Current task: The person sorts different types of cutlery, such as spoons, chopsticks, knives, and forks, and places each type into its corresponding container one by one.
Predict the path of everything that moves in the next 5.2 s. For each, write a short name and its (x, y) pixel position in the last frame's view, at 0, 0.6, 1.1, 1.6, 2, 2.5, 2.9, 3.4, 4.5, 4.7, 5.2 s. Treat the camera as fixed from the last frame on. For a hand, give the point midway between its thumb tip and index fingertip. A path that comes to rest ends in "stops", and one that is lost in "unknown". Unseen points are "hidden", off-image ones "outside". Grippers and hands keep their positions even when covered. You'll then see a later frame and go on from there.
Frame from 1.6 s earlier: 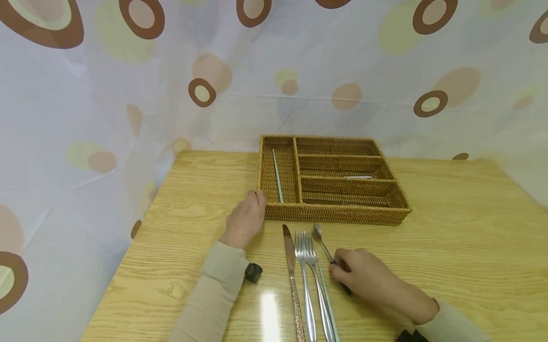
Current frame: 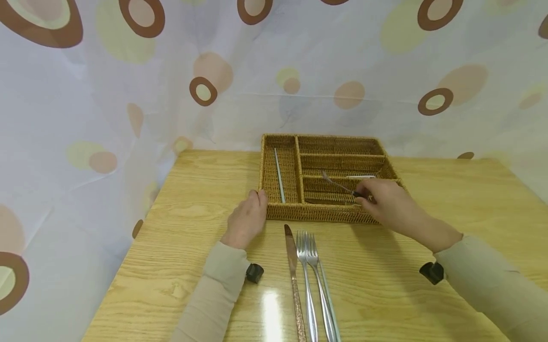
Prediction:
black-handled spoon: (352, 192) (353, 168) (347, 174) (340, 175) stops
pale blue chopstick: (330, 299) (330, 299) (330, 299) (330, 299) (330, 299) (330, 299) (330, 299) (330, 299) (332, 300) (333, 299) (338, 287)
right hand: (359, 198) (360, 172) (356, 173) (357, 175) (358, 176) (367, 184) (357, 251) (347, 328) outside (353, 341) (353, 320)

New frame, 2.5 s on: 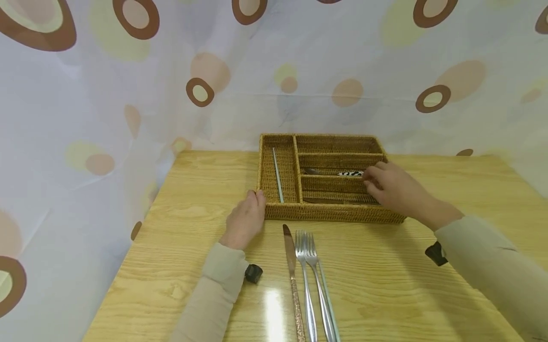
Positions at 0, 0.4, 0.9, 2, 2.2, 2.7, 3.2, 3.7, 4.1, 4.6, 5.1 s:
pale blue chopstick: (329, 298) (329, 298) (329, 298) (332, 300) (333, 299) (338, 286) (345, 297) (349, 301) (346, 272) (334, 235) (320, 207)
right hand: (366, 183) (356, 250) (346, 328) outside (353, 340) (353, 319) (349, 302) (355, 304) (349, 273) (338, 236) (321, 213)

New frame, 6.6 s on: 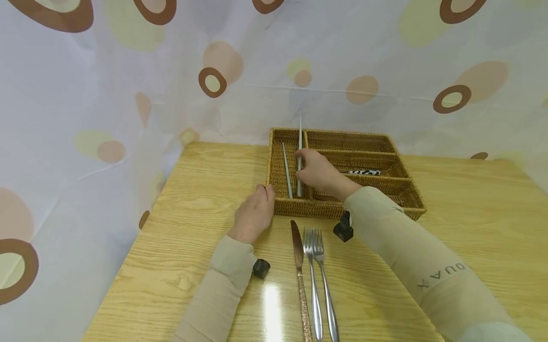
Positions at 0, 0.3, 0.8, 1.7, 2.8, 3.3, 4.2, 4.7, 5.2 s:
pale blue chopstick: (300, 158) (293, 160) (292, 169) stops
silver fork: (325, 284) (325, 284) (325, 284) (325, 284) (334, 289) (335, 289) (339, 287) (362, 268) (378, 219)
right hand: (300, 164) (294, 174) (289, 188) (315, 253) (335, 294) (333, 294) (342, 289) (362, 265) (373, 215)

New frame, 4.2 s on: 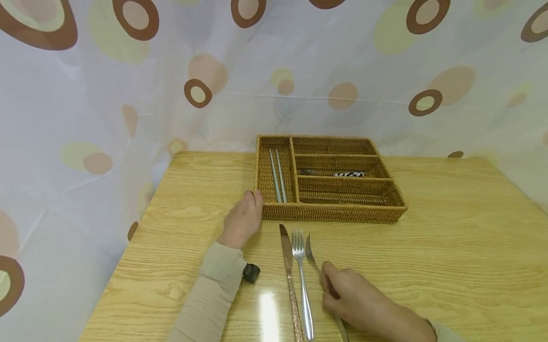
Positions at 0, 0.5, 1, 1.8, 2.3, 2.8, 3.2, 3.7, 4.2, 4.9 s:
silver fork: (327, 286) (348, 265) (360, 217) (354, 162) (352, 146) (345, 148) (338, 154) hidden hidden hidden
right hand: (331, 288) (348, 263) (356, 213) (353, 166) (353, 149) (347, 149) (344, 152) (333, 154) (330, 150) (310, 253)

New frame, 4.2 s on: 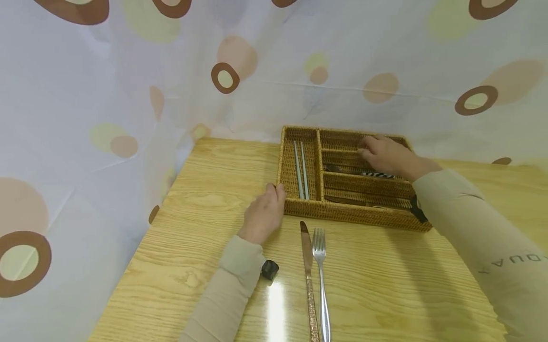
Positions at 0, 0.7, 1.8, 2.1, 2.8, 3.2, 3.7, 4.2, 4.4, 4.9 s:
silver fork: (323, 284) (323, 284) (338, 286) (343, 286) (364, 264) (384, 217) (384, 150) (376, 143) (378, 141) (376, 146)
right hand: (360, 147) (333, 256) (341, 285) (348, 287) (364, 265) (379, 216) (382, 153) (375, 144) stops

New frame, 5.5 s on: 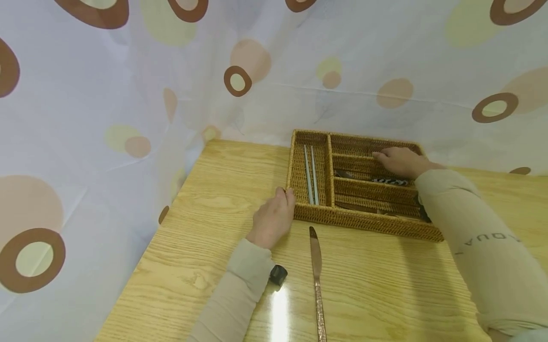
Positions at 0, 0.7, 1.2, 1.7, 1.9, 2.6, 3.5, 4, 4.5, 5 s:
copper table knife: (318, 287) (318, 287) (318, 287) (317, 288) (320, 287) (327, 289) (343, 280) (371, 259) (398, 213) (393, 209)
right hand: (378, 154) (389, 156) (345, 237) (329, 302) (332, 305) (339, 297) (353, 292) (381, 266) (403, 216) (396, 209)

